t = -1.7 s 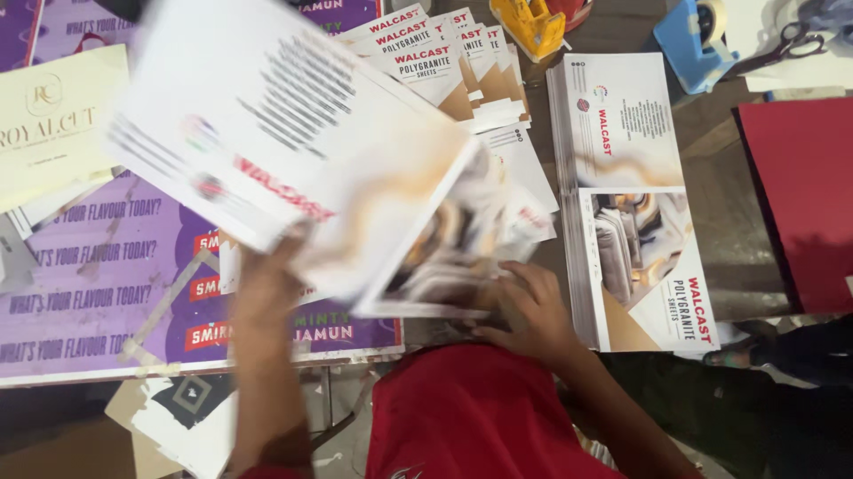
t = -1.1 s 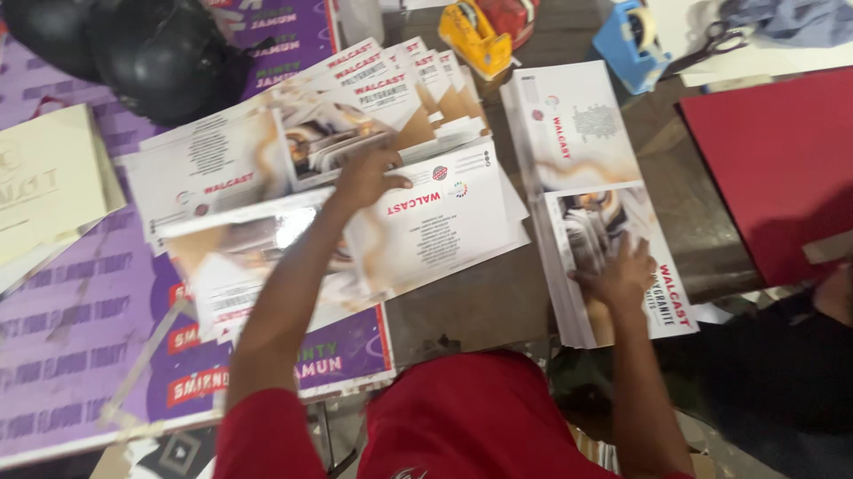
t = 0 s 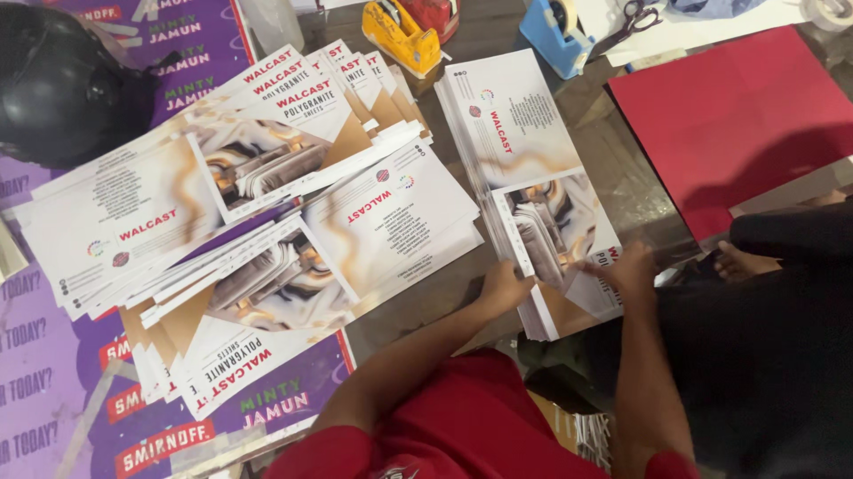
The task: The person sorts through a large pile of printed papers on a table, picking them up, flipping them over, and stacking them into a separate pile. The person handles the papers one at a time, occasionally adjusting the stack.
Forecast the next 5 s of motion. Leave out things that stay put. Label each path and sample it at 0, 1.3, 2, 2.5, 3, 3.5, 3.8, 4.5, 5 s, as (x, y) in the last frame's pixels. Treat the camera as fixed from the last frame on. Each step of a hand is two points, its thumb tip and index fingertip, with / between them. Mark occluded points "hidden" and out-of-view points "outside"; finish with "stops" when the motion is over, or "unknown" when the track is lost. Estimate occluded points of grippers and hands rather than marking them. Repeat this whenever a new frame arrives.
Walcast printed sheet: (538, 182) (330, 267) (322, 261) (322, 261) (322, 261) (322, 261) hidden hidden hidden
Walcast printed sheet: hidden (539, 178) (539, 178) (537, 170) (452, 223) (371, 191) (297, 264) (321, 260) (321, 260)
Walcast printed sheet: hidden hidden hidden hidden (497, 224) (497, 224) (497, 224) (497, 224) (491, 188)
left hand: (541, 278)/(523, 271) (232, 287)/(228, 265) (318, 258)/(307, 246) (316, 258)/(305, 248) (409, 215)/(417, 208) (339, 250)/(336, 242) (302, 305)/(305, 298) (328, 307)/(339, 308) (408, 302)/(411, 304)
right hand: (576, 265)/(624, 256) (567, 261)/(620, 236) (564, 257)/(626, 226) (582, 245)/(608, 226) (483, 342)/(465, 304) (521, 293)/(532, 270) (553, 266)/(602, 229) (566, 264)/(629, 236) (591, 243)/(610, 225)

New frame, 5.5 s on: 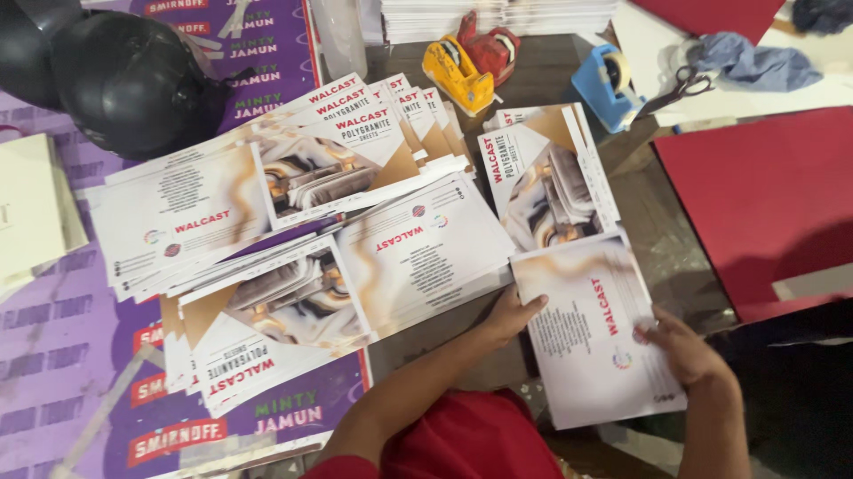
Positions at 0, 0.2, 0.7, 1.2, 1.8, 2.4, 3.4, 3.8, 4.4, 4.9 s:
Walcast printed sheet: (570, 243) (597, 230) (715, 163) (729, 171) (583, 272) (298, 204) (418, 278) (439, 267) (443, 236) (443, 236)
left hand: (546, 295)/(531, 282) (558, 294)/(538, 262) (621, 255)/(591, 233) (603, 175)/(601, 171) (540, 258)/(508, 208) (275, 228)/(215, 213) (404, 318)/(402, 316) (421, 305)/(416, 302) (475, 286)/(475, 287) (540, 284)/(538, 290)
right hand: (637, 328)/(630, 309) (661, 309)/(631, 298) (718, 198)/(660, 212) (714, 192)/(685, 190) (636, 253)/(628, 227) (527, 277)/(530, 249) (537, 260)/(541, 240) (551, 257)/(554, 242) (625, 261)/(669, 245) (655, 260)/(689, 253)

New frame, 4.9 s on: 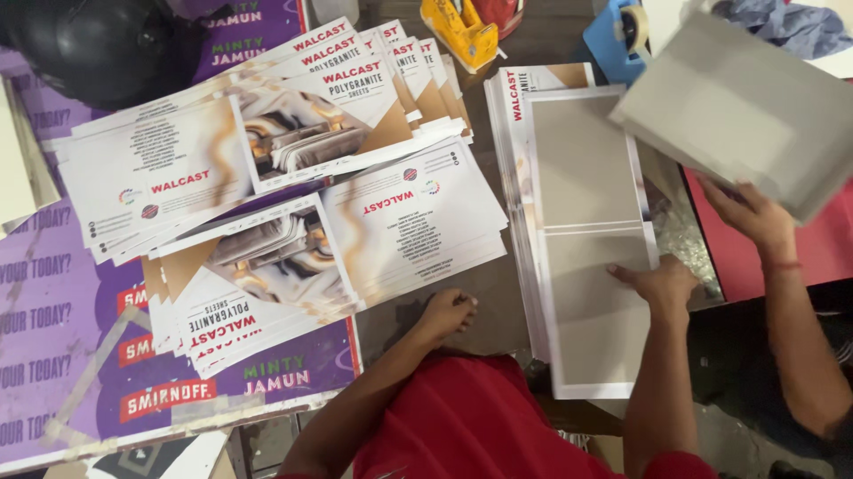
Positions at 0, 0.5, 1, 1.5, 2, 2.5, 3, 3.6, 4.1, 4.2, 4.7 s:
Walcast printed sheet: (596, 229) (512, 222) (470, 288) (280, 208) (236, 273) (330, 246) stops
Walcast printed sheet: hidden (568, 198) (568, 198) (568, 198) (568, 198) (568, 198) (568, 198) (568, 189) (534, 198) (530, 212) (417, 153)
left hand: (476, 299)/(475, 304) (507, 238)/(487, 221) (440, 283)/(446, 267) (202, 256)/(198, 246) (243, 230)/(244, 202) (355, 201)/(353, 172) (345, 201)/(342, 177) (448, 255)/(447, 245) (472, 238)/(479, 215) (442, 251)/(455, 228) (233, 278)/(280, 234)
right hand: (612, 271)/(656, 261) (553, 325)/(538, 279) (506, 386)/(478, 344) (452, 338)/(450, 290) (431, 272)/(426, 236) (513, 268)/(537, 251) (569, 293)/(632, 273) (627, 281)/(634, 277) (585, 275)/(558, 272) (555, 256)/(534, 251) (478, 181)/(479, 166)

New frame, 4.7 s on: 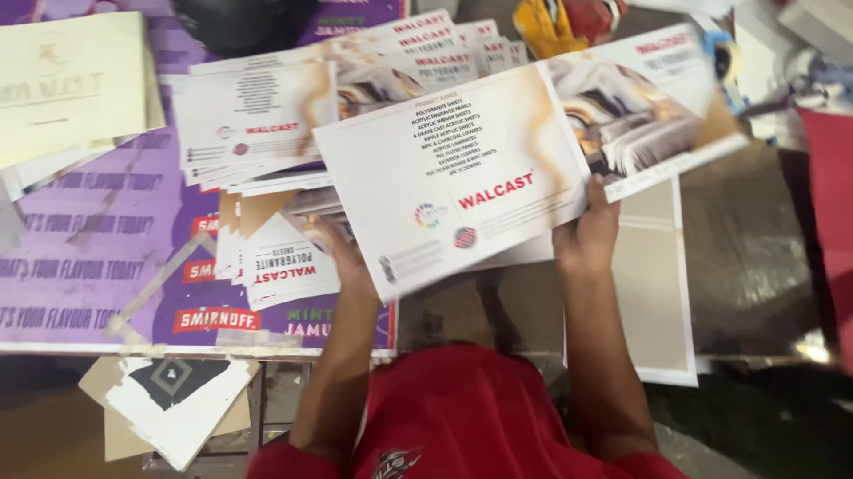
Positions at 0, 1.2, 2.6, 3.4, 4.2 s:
Walcast printed sheet: (562, 133) (398, 207) (436, 196) stops
Walcast printed sheet: (646, 246) (646, 246) (606, 220) (548, 191) (420, 96)
left hand: (340, 225)/(389, 194) (374, 190)/(369, 186) (586, 279)/(582, 248) (508, 190)/(520, 134) (342, 69)/(357, 26)
right hand: (591, 183)/(592, 168) (616, 232)/(672, 220) (676, 256)/(647, 246) (632, 216)/(593, 207) (517, 140)/(536, 111)

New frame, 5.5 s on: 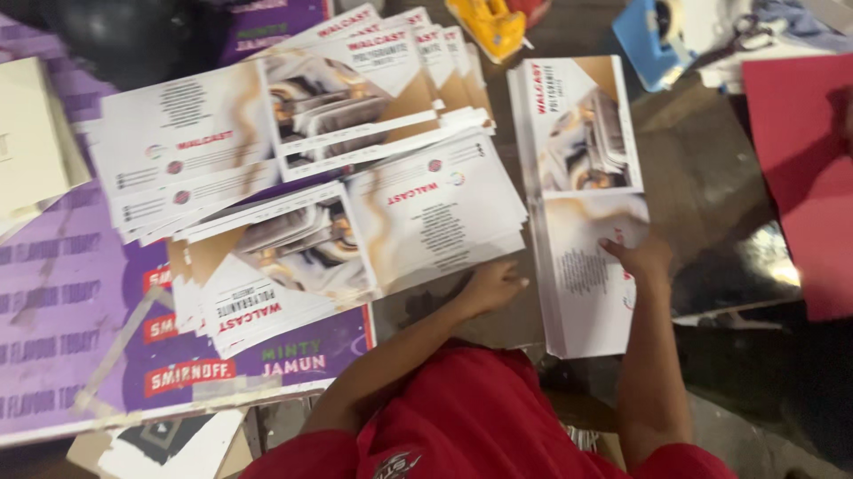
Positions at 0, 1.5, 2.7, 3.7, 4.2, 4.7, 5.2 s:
Walcast printed sheet: (590, 193) (591, 164) (247, 131) (259, 142) (259, 142) hidden hidden
Walcast printed sheet: hidden (624, 276) (624, 276) (487, 168) (356, 192) (295, 130) (292, 119)
left hand: (524, 282)/(521, 265) (516, 183)/(518, 166) (260, 92)/(247, 61) (443, 195)/(445, 128) (282, 179)/(300, 127) (326, 193)/(314, 130) (528, 274)/(521, 257)
right hand: (594, 240)/(639, 222) (679, 232)/(663, 229) (614, 299)/(670, 273) (541, 241)/(520, 239) (470, 193)/(473, 183) (430, 166)/(429, 160) (608, 250)/(642, 252)

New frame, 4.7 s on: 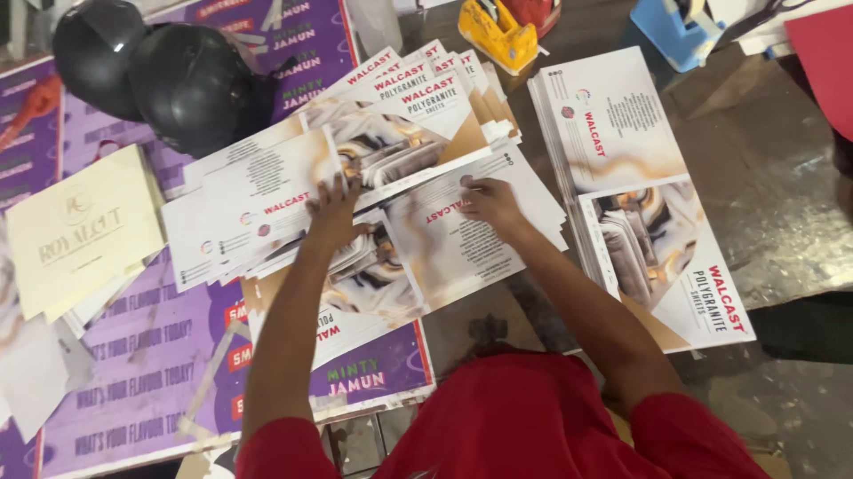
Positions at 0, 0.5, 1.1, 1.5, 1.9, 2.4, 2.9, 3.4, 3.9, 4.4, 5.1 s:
Walcast printed sheet: (634, 186) (634, 186) (640, 185) (671, 155) (421, 248) (385, 259) stops
Walcast printed sheet: hidden hidden hidden (636, 187) (636, 187) (636, 187) (637, 178) (551, 198) (508, 196) (404, 228) (413, 255)
left hand: (373, 225)/(357, 170) (579, 279)/(570, 262) (616, 280)/(594, 273) (573, 205)/(571, 200) (364, 235)/(355, 229) (357, 252)/(357, 242) (617, 272)/(596, 278) (538, 206)/(525, 199) (495, 165)/(490, 124) (421, 259)/(437, 228) (415, 277)/(419, 260)
right hand: (464, 186)/(463, 181) (664, 245)/(706, 242) (706, 212)/(714, 224) (706, 225)/(684, 223) (554, 243)/(546, 236) (642, 256)/(706, 232) (669, 258)/(738, 231) (565, 311)/(569, 266) (550, 299)/(559, 261) (629, 269)/(691, 237) (648, 263)/(739, 236)

